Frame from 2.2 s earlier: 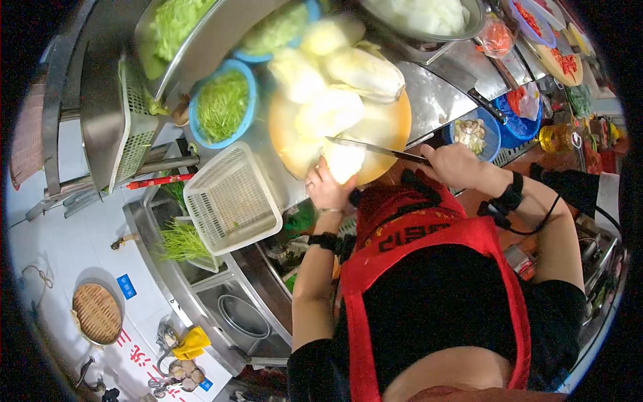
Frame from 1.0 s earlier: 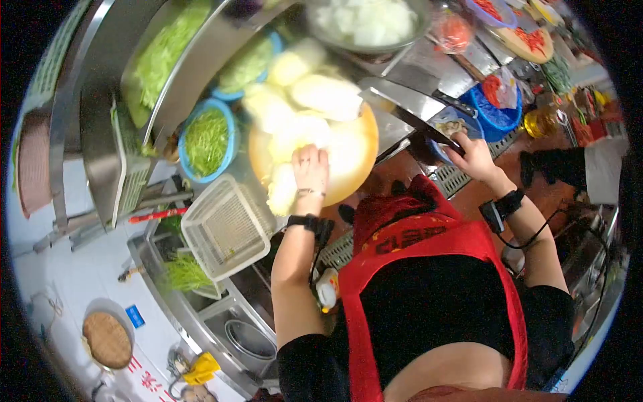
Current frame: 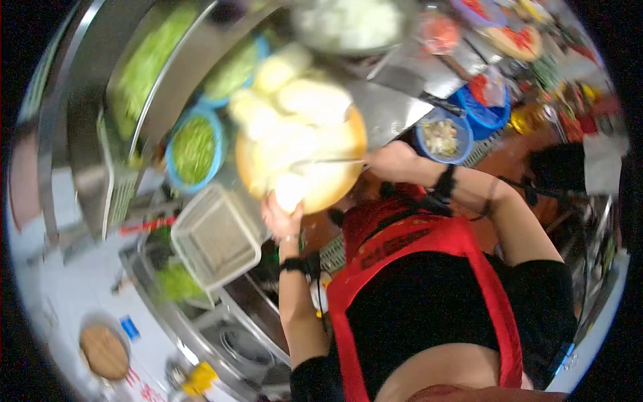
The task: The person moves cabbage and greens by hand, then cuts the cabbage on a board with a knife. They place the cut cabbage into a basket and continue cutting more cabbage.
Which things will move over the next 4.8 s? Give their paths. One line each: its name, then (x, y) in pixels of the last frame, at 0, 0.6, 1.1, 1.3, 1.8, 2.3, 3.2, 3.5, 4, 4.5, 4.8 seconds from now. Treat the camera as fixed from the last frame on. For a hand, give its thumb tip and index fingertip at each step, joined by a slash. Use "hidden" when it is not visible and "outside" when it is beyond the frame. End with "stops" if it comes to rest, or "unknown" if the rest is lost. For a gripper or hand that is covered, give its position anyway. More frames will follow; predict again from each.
cleaver with dark handle: (334, 161) (330, 163) (319, 167) (314, 171) (304, 168) (303, 169) (294, 169) (293, 171) (288, 170) (283, 177) (286, 181)
napa cabbage piece: (289, 189) (306, 188) (302, 189) (301, 189) (298, 187) (294, 188) (296, 188) (295, 188) (291, 188) (289, 192) (290, 196)
left hand: (300, 203)/(273, 191) (313, 204)/(291, 186) (313, 202)/(291, 191) (313, 200)/(290, 192) (312, 197)/(288, 192) (307, 202)/(287, 193) (306, 201)/(290, 195) (306, 199)/(287, 196) (304, 196)/(285, 196) (300, 200)/(284, 197) (299, 204)/(286, 197)
right hand: (373, 167)/(369, 162) (365, 168)/(362, 163) (361, 172)/(359, 165) (353, 174)/(350, 166) (344, 169)/(344, 161) (345, 169)/(344, 162) (329, 172)/(331, 166) (337, 169)/(337, 161) (327, 168)/(327, 159) (321, 175)/(324, 167) (320, 178)/(324, 171)

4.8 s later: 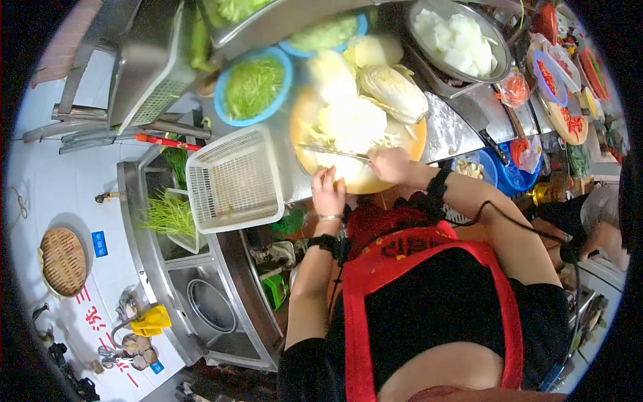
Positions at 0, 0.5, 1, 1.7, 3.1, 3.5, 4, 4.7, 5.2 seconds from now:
cleaver with dark handle: (339, 153) (336, 155) (337, 161) (331, 174) (328, 138) (372, 134) (421, 150) (320, 149) (407, 189)
napa cabbage piece: (342, 168) (339, 168) (338, 174) (332, 181) hidden hidden hidden hidden hidden
shredded cabbage: hidden (353, 149) (353, 149) (353, 149) (275, 144) (241, 177) stops
left hand: (342, 180)/(332, 168) (341, 178)/(331, 172) (336, 183)/(326, 178) (334, 189)/(324, 185) (282, 156)/(251, 144) (314, 166)/(289, 150) (375, 162)/(355, 141) (241, 160)/(230, 159) (366, 135)/(375, 102)
right hand: (373, 164)/(378, 159) (370, 166)/(375, 162) (371, 174)/(377, 168) (363, 183)/(366, 177) (371, 148)/(352, 142) (425, 154)/(413, 140) (465, 171)/(454, 160) (374, 161)/(360, 153) (440, 201)/(432, 189)

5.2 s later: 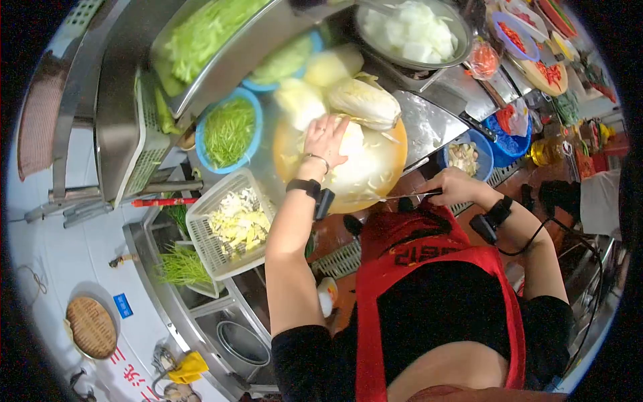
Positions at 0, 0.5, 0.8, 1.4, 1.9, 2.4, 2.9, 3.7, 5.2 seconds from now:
cleaver with dark handle: (397, 197) (372, 191) (377, 135) (371, 152) (346, 147) (382, 123) (476, 105) (390, 141) (328, 155)
napa cabbage half: (337, 139) (289, 118) (267, 154) (322, 162) (325, 160) (314, 161) (311, 162) (320, 157) (331, 174)
left hand: (345, 153)/(345, 119) (300, 137)/(256, 109) (280, 164)/(236, 134) (347, 181)/(336, 161) (339, 181)/(330, 160) (298, 157)/(292, 145) (359, 161)/(368, 151) (332, 178)/(303, 151) (338, 197)/(320, 183)
right hand: (433, 200)/(422, 190) (413, 195)/(401, 186) (408, 160)/(405, 150) (410, 181)/(409, 168) (383, 173)/(383, 164) (417, 162)/(422, 154) (483, 159)/(486, 157) (432, 173)/(435, 166) (368, 168)/(367, 161)

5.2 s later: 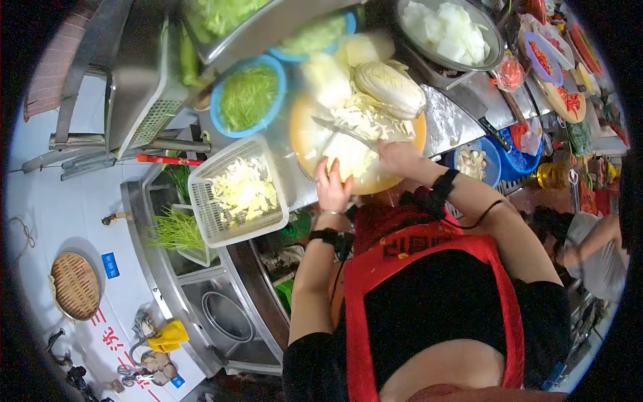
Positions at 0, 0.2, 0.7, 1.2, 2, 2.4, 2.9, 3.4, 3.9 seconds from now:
cleaver with dark handle: (348, 134) (351, 123) (348, 127) (348, 129) (340, 134) (341, 144) (341, 149) (348, 147) (385, 135)
shredded cabbage: (367, 121) (367, 121) (367, 121) (367, 121) (367, 121) (367, 121) (367, 121) (367, 121) (352, 132)
left hand: (351, 177)/(336, 160) (350, 171)/(336, 154) (347, 166)/(338, 154) (347, 166)/(338, 156) (342, 165)/(337, 159) (342, 169)/(337, 159) (341, 169)/(331, 165) (345, 175)/(329, 167) (363, 147)/(348, 121)
right hand: (386, 153)/(386, 145) (390, 148)/(388, 141) (383, 147)/(384, 140) (383, 148)/(386, 141) (380, 155)/(384, 149) (375, 159)/(379, 153) (378, 163)/(383, 158) (393, 165)/(396, 158) (414, 163)/(418, 157)

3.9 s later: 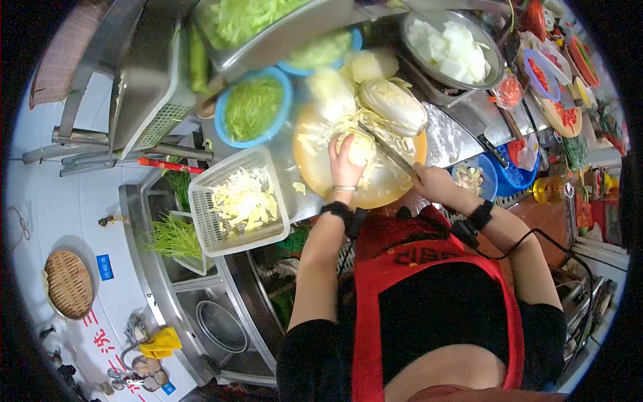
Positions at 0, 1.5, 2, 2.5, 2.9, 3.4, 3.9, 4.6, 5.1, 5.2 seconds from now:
cleaver with dark handle: (388, 151) (391, 162) (269, 190) (414, 160) (422, 150) (421, 148) (414, 149) (404, 156) (381, 158) (363, 162)
shredded cabbage: (357, 148) (363, 151) (242, 194) (245, 200) stops
shredded cabbage: hidden (334, 139) (334, 139) (334, 139) (334, 139) (339, 141) (364, 128) (370, 151) (360, 147) (338, 149)
left hand: (365, 162)/(352, 136) (375, 147)/(364, 135) (234, 187)/(221, 182) (306, 194)/(301, 182) (312, 180)/(311, 173) (335, 140)/(323, 126) (369, 141)/(354, 121) (388, 165)/(364, 140) (368, 148)/(356, 136) (346, 149)/(332, 137)
right hand: (415, 178)/(419, 173) (409, 200)/(410, 191) (315, 208)/(315, 199) (443, 186)/(445, 178) (447, 173)/(450, 165) (446, 176)/(451, 169) (432, 177)/(439, 173) (427, 186)/(426, 177) (396, 194)/(392, 187) (381, 195)/(376, 187)

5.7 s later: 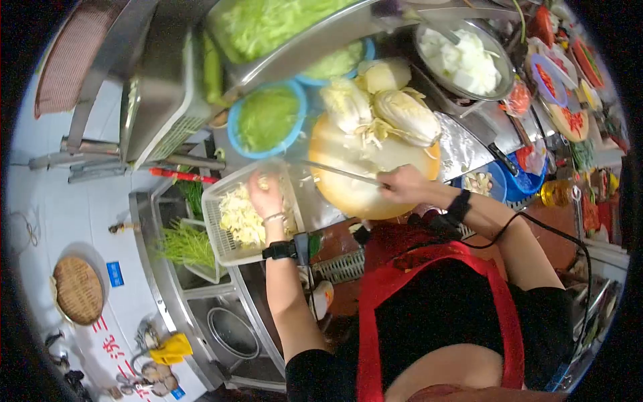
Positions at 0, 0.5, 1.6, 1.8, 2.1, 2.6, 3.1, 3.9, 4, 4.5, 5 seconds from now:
cleaver with dark handle: (344, 173) (405, 162) (387, 151) (375, 141) (382, 145) stops
small napa cabbage head: (347, 105) (349, 99) (350, 155) (352, 157) (356, 157) (352, 151) (355, 160) (351, 163) (353, 167) (349, 166) (335, 171)
shredded cabbage: (261, 187) (269, 202) hidden hidden hidden hidden hidden hidden hidden hidden hidden
outer cabbage leaf: hidden hidden hidden hidden hidden hidden hidden hidden (379, 164) (366, 169) (411, 158)
left hand: (274, 175)/(262, 167) (367, 104)/(328, 96) (366, 178)/(345, 158) (366, 189)/(351, 159) (365, 190)/(353, 160) (363, 193)/(346, 163) (366, 181)/(351, 157) (345, 173)/(325, 161) (344, 176)/(324, 165) (353, 198)/(317, 169) (331, 182)/(335, 163)
right hand: (384, 194)/(383, 186) (446, 193)/(444, 182) (414, 182)/(416, 171) (403, 167)/(404, 157) (371, 180)/(380, 169) (363, 180)/(368, 169) (370, 189)/(366, 176) (368, 192)/(364, 185) (374, 190)/(368, 184) (371, 188)/(369, 172) (383, 191)/(375, 170)

